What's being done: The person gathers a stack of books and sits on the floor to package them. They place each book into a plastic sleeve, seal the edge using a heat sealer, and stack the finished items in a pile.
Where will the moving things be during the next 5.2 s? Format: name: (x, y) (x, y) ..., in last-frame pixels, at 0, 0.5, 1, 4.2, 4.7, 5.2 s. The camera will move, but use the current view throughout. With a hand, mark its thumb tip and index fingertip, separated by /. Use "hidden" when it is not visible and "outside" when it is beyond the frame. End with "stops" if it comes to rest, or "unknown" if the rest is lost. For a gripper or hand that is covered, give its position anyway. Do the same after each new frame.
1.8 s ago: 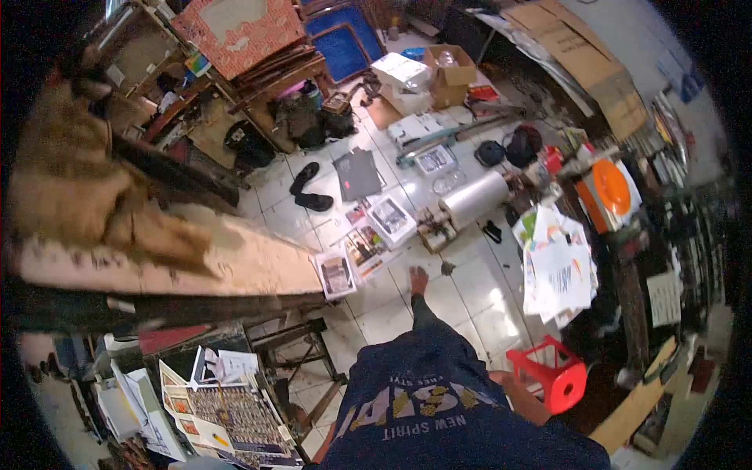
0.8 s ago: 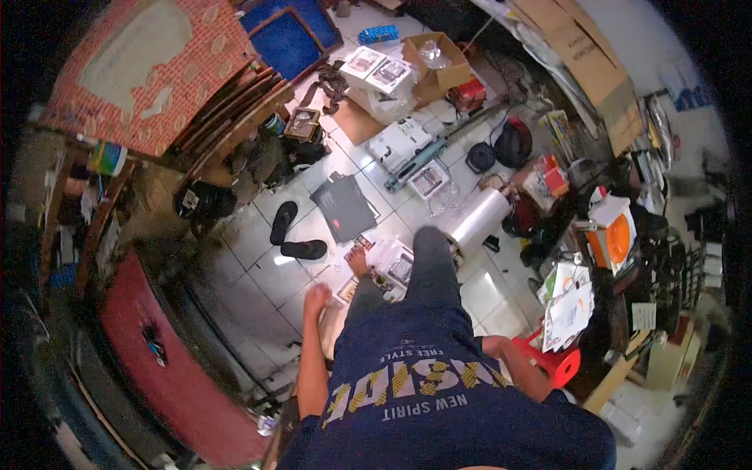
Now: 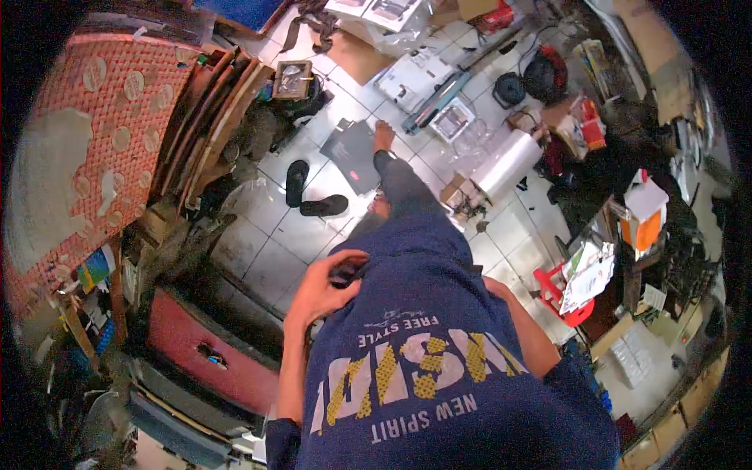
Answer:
left hand: (357, 279)/(363, 254) (355, 188)/(357, 174) (272, 172)/(286, 190) (303, 130)/(301, 132) (407, 175)/(413, 174) (439, 225)/(439, 225)
right hand: (456, 283)/(448, 286) (454, 215)/(441, 204) (441, 252)/(438, 246) (450, 177)/(461, 178) (434, 251)/(434, 251) (431, 246)/(437, 244)

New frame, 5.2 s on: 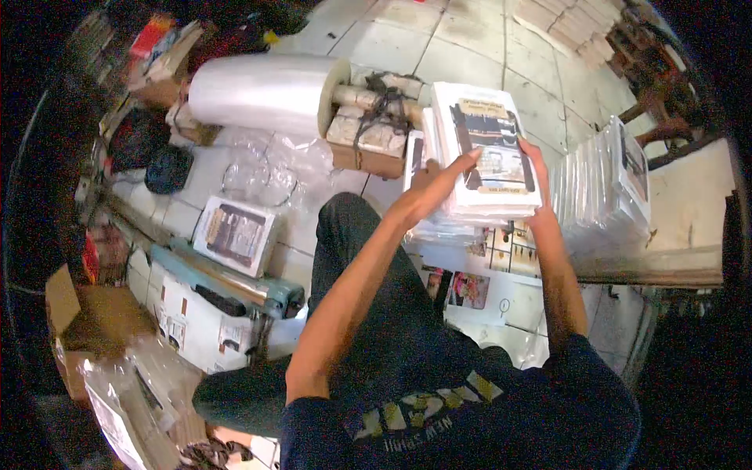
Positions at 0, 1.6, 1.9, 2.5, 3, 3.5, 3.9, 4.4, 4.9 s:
first stack of wrapped books: (484, 153) (354, 272) (349, 267) (349, 269) (353, 274) (358, 279) (354, 278) (355, 284) (324, 288)
left hand: (462, 148)/(458, 152) (340, 339)/(321, 307) (330, 337)/(326, 291) (344, 346)/(311, 281) (338, 351)/(311, 283) (344, 357)/(312, 289) (335, 349)/(318, 303) (343, 347)/(317, 318) (331, 342)/(314, 318)
right hand: (522, 150)/(505, 137) (390, 152)/(381, 143) (356, 255)/(339, 250) (366, 314)/(332, 313) (346, 265)/(323, 273) (320, 224)/(302, 233) (347, 115)/(346, 113) (404, 156)/(385, 112) (412, 296)/(361, 203)

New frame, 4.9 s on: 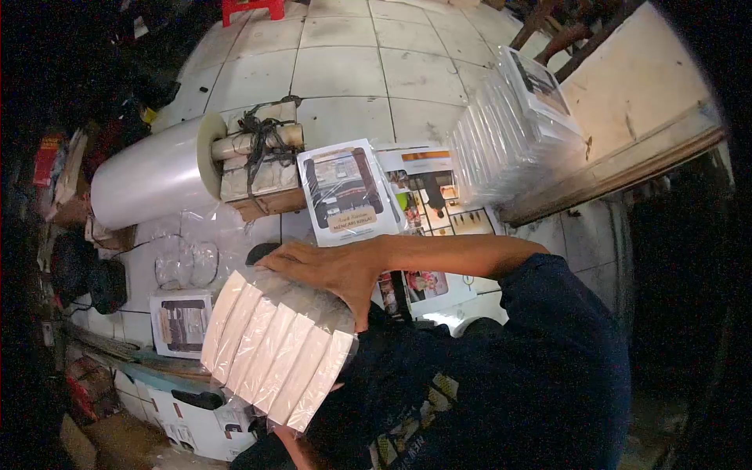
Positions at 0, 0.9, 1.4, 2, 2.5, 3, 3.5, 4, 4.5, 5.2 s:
first stack of wrapped books: (280, 347) (472, 124) (576, 72) (571, 67) (560, 74) stops
second stack of wrapped books: (348, 194) (348, 194) (348, 194) (348, 194) (358, 196) (370, 209) (367, 214) (325, 233) (308, 317) (275, 311)
left hand: (314, 391)/(290, 373) (489, 95)/(472, 96) (583, 71)/(564, 87) (517, 77)/(498, 81) (338, 201)/(324, 213) (340, 201)/(320, 223) (333, 210)/(341, 214) (325, 334)/(235, 255) (320, 389)/(289, 360) (318, 371)/(279, 343)
right hand: (359, 324)/(264, 261) (568, 128)/(538, 107) (614, 90)/(622, 63) (607, 99)/(611, 80) (392, 169)/(380, 175) (404, 173)/(380, 185) (396, 182)/(376, 196) (397, 271)/(367, 215) (312, 242)/(275, 204) (250, 279)/(238, 278)

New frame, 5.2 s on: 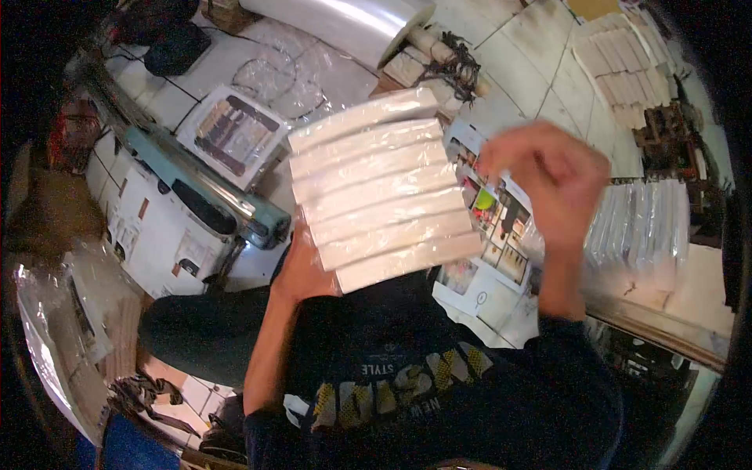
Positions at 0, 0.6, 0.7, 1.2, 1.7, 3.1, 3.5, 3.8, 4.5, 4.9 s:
second stack of wrapped books: (382, 192) (382, 198) (382, 199) (383, 199) (389, 205) (341, 218) (326, 218) (326, 214) (706, 247) (716, 294)
left hand: (359, 275)/(359, 221) (357, 259)/(353, 214) (360, 264)/(349, 206) (359, 269)/(346, 203) (359, 275)/(356, 221) (313, 279)/(305, 254) (313, 254)/(305, 232) (302, 237)/(298, 217) (714, 213)/(706, 169) unknown
right hand: (488, 153)/(482, 141) (464, 283)/(456, 276) (449, 295)/(438, 287) (459, 262)/(447, 256) (450, 237)/(427, 221) (453, 94)/(453, 74) (452, 279)/(442, 152) (431, 261)/(435, 151) (695, 286)/(707, 250) unknown

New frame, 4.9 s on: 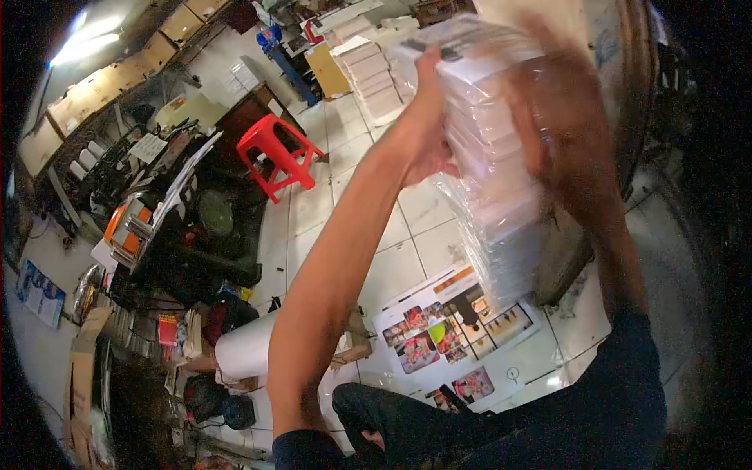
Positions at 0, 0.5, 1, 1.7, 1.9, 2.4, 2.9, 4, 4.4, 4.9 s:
second stack of wrapped books: (484, 112) (449, 137) hidden hidden hidden hidden hidden hidden hidden hidden
left hand: (429, 46)/(472, 86) (372, 81)/(401, 119) (307, 450)/(318, 439) unknown
right hand: (515, 64)/(518, 32) (487, 77)/(495, 57) (343, 218)/(347, 177) outside outside outside (306, 456)/(289, 452) (265, 457)/(270, 459) outside outside

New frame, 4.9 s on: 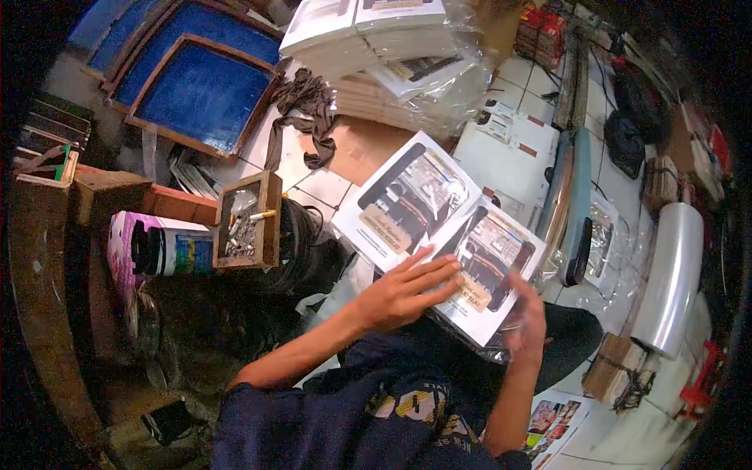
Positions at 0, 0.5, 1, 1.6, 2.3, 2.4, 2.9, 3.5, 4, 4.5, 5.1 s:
white book in plastic sleeve: (405, 202) (408, 221) (396, 230) (537, 190) (538, 189) (539, 189) (557, 165) (617, 416) (608, 424) stops
white book in plastic sleeve: (484, 268) (478, 261) (494, 310) (602, 238) (596, 235) (596, 235) (596, 235) (596, 235) (596, 235) (599, 246) (582, 377)
left hand: (433, 295)/(455, 276) (374, 176)/(383, 198) (400, 188)/(402, 194) (516, 160)/(514, 176) (515, 162)/(510, 181) (516, 161)/(511, 179) (536, 157)/(529, 152) (550, 353)/(571, 345) (531, 331)/(526, 336) (528, 349)/(534, 341) (594, 325)/(589, 329)
right hand: (519, 271)/(510, 255) (492, 263)/(497, 243) (516, 313)/(514, 298) (612, 239)/(611, 237) (567, 232)/(597, 232) (565, 234)/(594, 234) (575, 234)/(597, 233) (590, 438)/(587, 432) (593, 399)/(597, 402) (613, 280)/(608, 291) (602, 409)/(602, 406)

